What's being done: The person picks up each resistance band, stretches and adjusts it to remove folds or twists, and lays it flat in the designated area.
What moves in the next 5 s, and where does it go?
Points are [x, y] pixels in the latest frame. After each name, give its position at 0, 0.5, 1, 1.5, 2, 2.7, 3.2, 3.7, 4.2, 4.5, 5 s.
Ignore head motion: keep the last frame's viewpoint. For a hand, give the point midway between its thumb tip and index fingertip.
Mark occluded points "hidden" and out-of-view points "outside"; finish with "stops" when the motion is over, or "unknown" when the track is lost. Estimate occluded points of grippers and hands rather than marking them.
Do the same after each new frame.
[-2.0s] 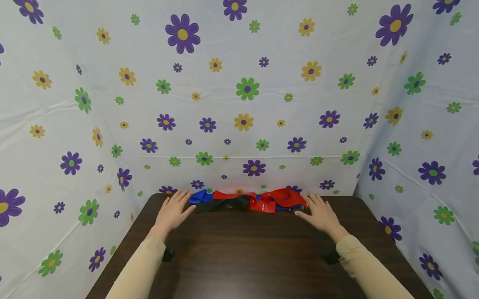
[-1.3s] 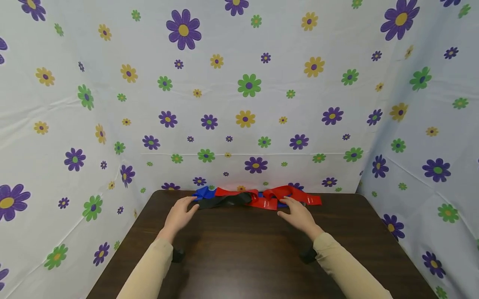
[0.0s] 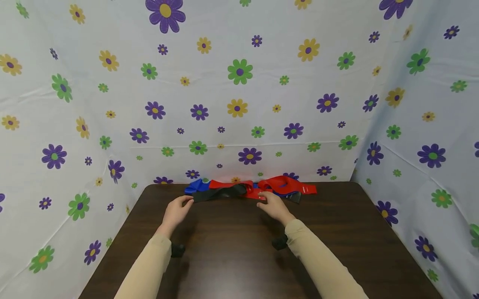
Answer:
black resistance band: [221, 192] [220, 193] [220, 193] [222, 193] [222, 193] [221, 193] [220, 203] [220, 202] [222, 203] stops
right hand: [257, 200] [250, 199] [245, 203] [244, 203] [242, 202] [242, 197] [247, 198] [251, 200] [253, 208] stops

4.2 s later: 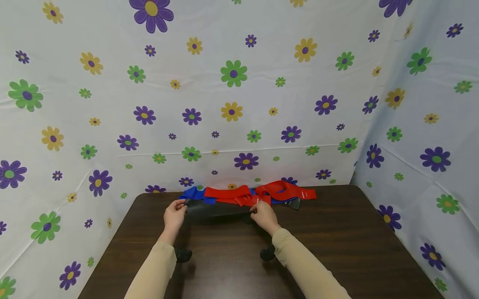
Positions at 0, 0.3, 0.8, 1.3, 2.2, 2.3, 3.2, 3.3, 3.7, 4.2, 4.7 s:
black resistance band: [218, 211] [218, 211] [218, 214] [218, 214] [226, 222] [227, 223] [231, 224] stops
left hand: [184, 205] [183, 206] [182, 208] [180, 209] [185, 211] [185, 211] [190, 219] [190, 220] [192, 223] stops
right hand: [251, 216] [251, 217] [251, 216] [254, 216] [264, 226] [266, 227] [274, 228] [275, 228] [276, 229] [277, 226] [276, 222]

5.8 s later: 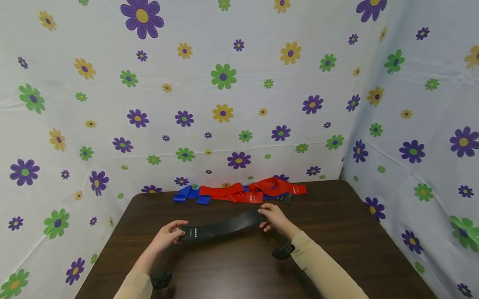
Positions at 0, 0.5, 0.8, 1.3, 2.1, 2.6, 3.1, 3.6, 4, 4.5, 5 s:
black resistance band: [222, 228] [217, 230] [215, 231] [213, 232] [210, 236] [209, 238] [211, 241] [207, 241] [203, 242] stops
left hand: [183, 230] [179, 236] [177, 240] [175, 247] [168, 258] [170, 262] [178, 274] [182, 283] [184, 285] stops
right hand: [258, 212] [253, 212] [250, 213] [247, 211] [240, 213] [236, 209] [231, 206] [224, 205] [217, 203] [213, 204] [212, 205]

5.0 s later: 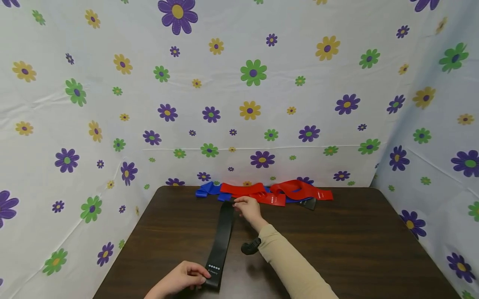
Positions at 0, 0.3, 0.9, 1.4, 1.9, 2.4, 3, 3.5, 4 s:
right hand: [234, 203] [232, 203] [229, 204] [229, 206] [226, 211] [225, 212] [227, 212] [221, 225] [221, 230]

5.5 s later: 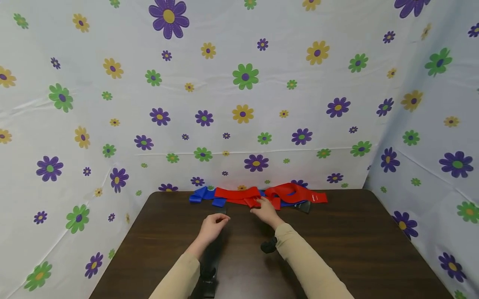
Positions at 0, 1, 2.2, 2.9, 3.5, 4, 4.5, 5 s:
red resistance band: [239, 195] [239, 194] [244, 200] [246, 205] [246, 203] [247, 211] [247, 219] [247, 229]
left hand: [227, 221] [246, 216] [243, 208] [242, 210] [241, 208] [242, 208] [240, 220] [235, 226]
right hand: [253, 207] [255, 205] [251, 210] [254, 207] [251, 211] [253, 217] [256, 225] [260, 229]

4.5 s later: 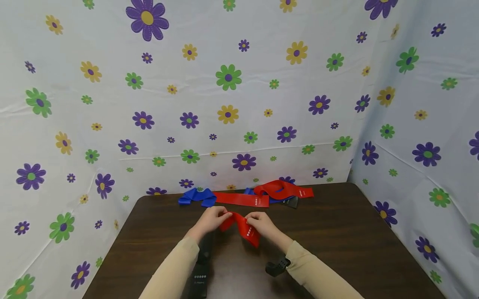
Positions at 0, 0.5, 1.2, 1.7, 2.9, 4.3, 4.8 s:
red resistance band: [237, 218] [236, 228] [236, 238] [234, 239] [229, 240] [224, 243] [221, 243]
left hand: [229, 219] [225, 225] [208, 240] [203, 227] [210, 209] [215, 205] [214, 202]
right hand: [245, 223] [249, 227] [260, 239] [257, 246] [245, 263] [231, 272] [227, 272]

